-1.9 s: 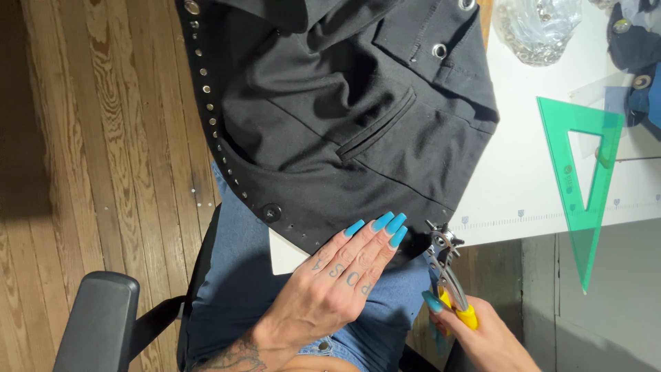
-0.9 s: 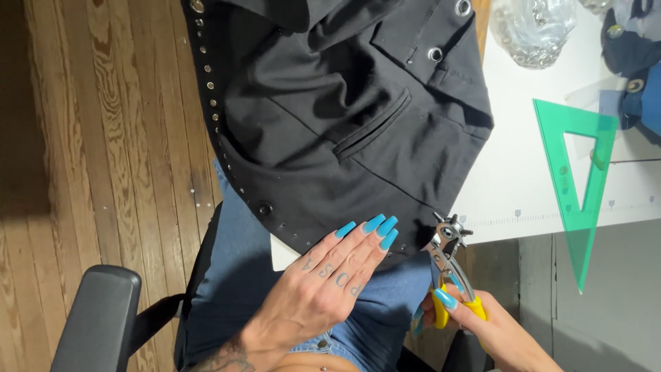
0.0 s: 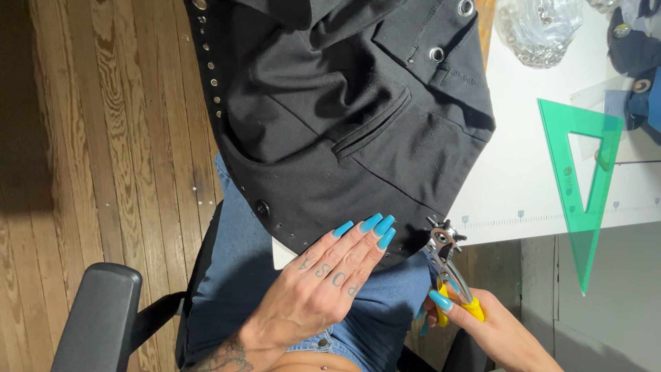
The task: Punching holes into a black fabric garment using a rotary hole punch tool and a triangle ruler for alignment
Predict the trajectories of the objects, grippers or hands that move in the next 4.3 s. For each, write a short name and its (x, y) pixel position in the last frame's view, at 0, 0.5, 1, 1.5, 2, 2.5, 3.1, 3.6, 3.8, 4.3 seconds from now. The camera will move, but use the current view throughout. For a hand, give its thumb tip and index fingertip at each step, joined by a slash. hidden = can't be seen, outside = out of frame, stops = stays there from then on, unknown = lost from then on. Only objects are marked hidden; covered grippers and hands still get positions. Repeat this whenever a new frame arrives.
rotary hole punch with yellow handles: (447, 269) (448, 268) (442, 269) (451, 267) (455, 260) (453, 260) (453, 263) (450, 266) (455, 278) (428, 316)
small metal punch tip: hidden hidden hidden (414, 216) (414, 216) (414, 216) (414, 216) (414, 216) (414, 216) (423, 232)
left hand: (361, 272)/(380, 246) (361, 273)/(380, 245) (359, 271)/(381, 247) (361, 269)/(383, 247) (359, 272)/(382, 246) (359, 274)/(380, 248) (357, 275)/(381, 248) (355, 274)/(378, 249) (363, 278)/(383, 249) (426, 230)/(394, 233)
right hand: (439, 302)/(430, 318) (439, 301)/(432, 318) (433, 300)/(458, 315) (440, 303)/(426, 320) (446, 292)/(434, 314) (445, 290)/(437, 314) (438, 300)/(458, 320) (430, 303)/(426, 311) (441, 315)/(423, 314) (438, 337)/(463, 301)

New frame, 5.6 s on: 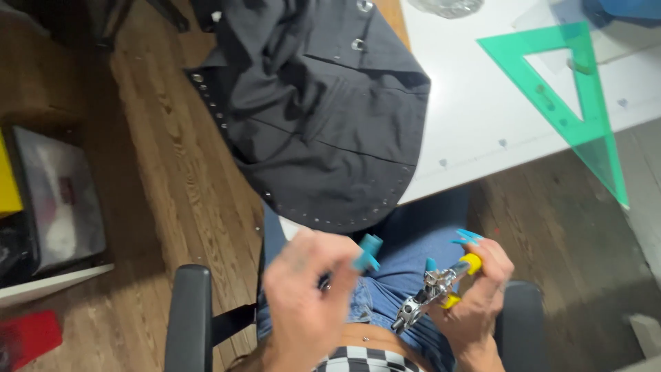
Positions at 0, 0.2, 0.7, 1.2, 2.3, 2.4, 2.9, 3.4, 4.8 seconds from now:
rotary hole punch with yellow handles: (438, 286) (422, 281) (414, 301) (396, 309) (392, 275) (393, 275) (391, 257) (408, 243) (572, 72)
left hand: (349, 248)/(355, 257) (361, 283)/(362, 289) (353, 312)/(350, 313) (337, 329)/(337, 332) (316, 272)/(334, 244) (320, 278)/(338, 249) (326, 294)/(344, 244) (310, 265)/(325, 206) (355, 162)/(368, 136)
right hand: (432, 272)/(469, 245) (425, 277)/(472, 246) (433, 293)/(474, 265) (430, 295)/(453, 265) (440, 295)/(473, 254) (441, 296)/(473, 254) (421, 305)/(434, 249) (413, 293)/(405, 267) (564, 123)/(542, 99)

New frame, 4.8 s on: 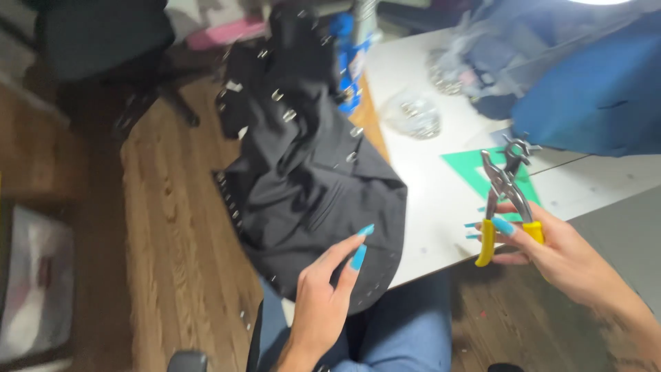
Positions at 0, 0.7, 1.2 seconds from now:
rotary hole punch with yellow handles: (506, 191) (505, 201) (479, 126)
left hand: (357, 256)/(366, 235) (373, 278)/(371, 244) (324, 258)/(322, 231)
right hand: (507, 227)/(491, 208) (512, 236)/(497, 221) (497, 130)/(490, 124)

